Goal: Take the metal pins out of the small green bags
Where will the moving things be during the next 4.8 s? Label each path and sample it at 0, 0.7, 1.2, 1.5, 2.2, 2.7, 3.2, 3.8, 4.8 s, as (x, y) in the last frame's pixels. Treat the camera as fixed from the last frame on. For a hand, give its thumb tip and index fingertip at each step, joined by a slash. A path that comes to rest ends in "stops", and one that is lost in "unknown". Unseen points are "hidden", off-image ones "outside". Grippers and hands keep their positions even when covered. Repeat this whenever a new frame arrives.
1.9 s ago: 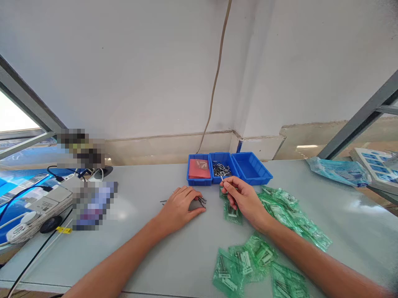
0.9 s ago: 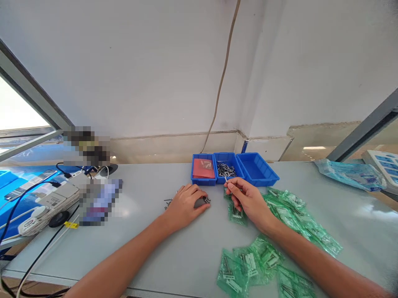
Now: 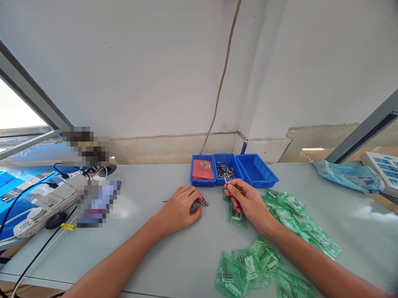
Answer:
left hand: (198, 206)/(201, 204) (200, 198)/(201, 201) (201, 197)/(204, 198) (202, 199)/(205, 200) (200, 200)/(205, 199) (202, 202)/(206, 201) stops

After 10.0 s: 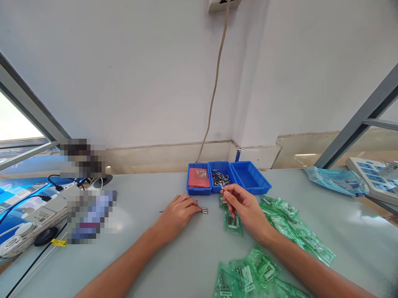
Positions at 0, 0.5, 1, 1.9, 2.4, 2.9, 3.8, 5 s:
single metal pin: (223, 189) (225, 188) (224, 187) (215, 203) (210, 213) (219, 207) (224, 189) (221, 193)
right hand: (224, 191)/(222, 192) (227, 189)/(224, 193) (225, 192)/(225, 193) (216, 204)/(215, 204) (216, 212)/(215, 216) (221, 195)/(225, 200) (224, 192)/(221, 187) (222, 194)/(224, 195)

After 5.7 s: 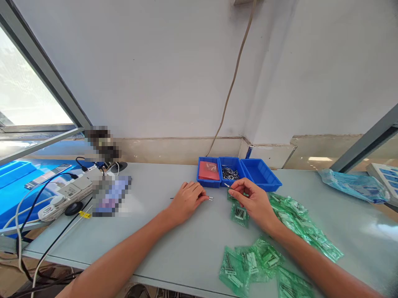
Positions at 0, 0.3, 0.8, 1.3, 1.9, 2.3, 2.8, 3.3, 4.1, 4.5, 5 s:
single metal pin: (227, 185) (231, 182) (227, 185) (231, 178) (216, 202) stops
left hand: (209, 196)/(203, 198) (209, 198)/(205, 199) (205, 193)/(203, 195) (207, 194)/(202, 200) (212, 201)/(210, 203) (213, 201)/(210, 203) (213, 199)/(210, 202) (213, 198)/(209, 204) (213, 199)/(209, 205) stops
right hand: (229, 189)/(232, 189) (233, 184)/(229, 187) (228, 190)/(231, 190) (238, 179)/(233, 179) (220, 203)/(215, 206) (220, 203)/(218, 208) (220, 203)/(219, 208) (219, 204)/(217, 207) (219, 204)/(215, 203) (220, 203)/(215, 203) (223, 206)/(217, 207)

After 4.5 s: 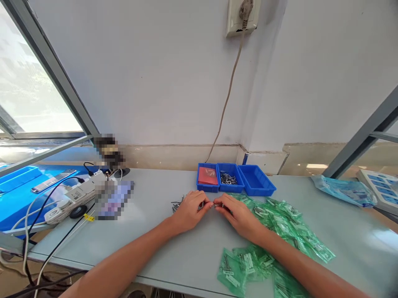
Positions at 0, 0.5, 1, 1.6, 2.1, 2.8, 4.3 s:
single metal pin: (215, 204) (216, 204) (216, 205) (216, 204) (216, 204) (215, 205) (233, 186)
bunch of metal pins: (200, 206) (201, 205) (201, 206) (200, 205) (199, 207) (199, 206) (200, 198)
left hand: (213, 203)/(208, 209) (214, 203)/(211, 210) (214, 202)/(210, 210) (213, 202)/(211, 210) (214, 203)/(211, 210) (214, 207)/(209, 207) (207, 196)/(205, 199)
right hand: (219, 207)/(214, 206) (222, 208)/(216, 210) (226, 206)/(217, 210) (222, 209)/(218, 212) (225, 206)/(220, 213) (221, 205)/(221, 214) (233, 184)/(236, 189)

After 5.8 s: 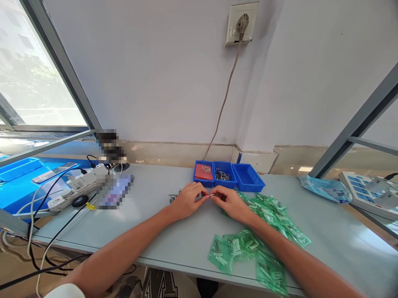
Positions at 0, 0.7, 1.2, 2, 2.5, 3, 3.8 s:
single metal pin: (211, 195) (222, 188) (227, 185) (222, 183) (223, 179) (213, 194) (207, 198)
left hand: (209, 196)/(206, 197) (201, 200)/(200, 193) (199, 194)/(204, 197) (201, 196)/(198, 197) (200, 199)/(199, 196) (200, 196)/(201, 197) (208, 200)/(205, 197)
right hand: (211, 196)/(211, 198) (225, 183)/(229, 190) (225, 181)/(230, 189) (220, 186)/(222, 184) (223, 181)/(224, 189) (214, 193)/(213, 194) (208, 199)/(208, 199)

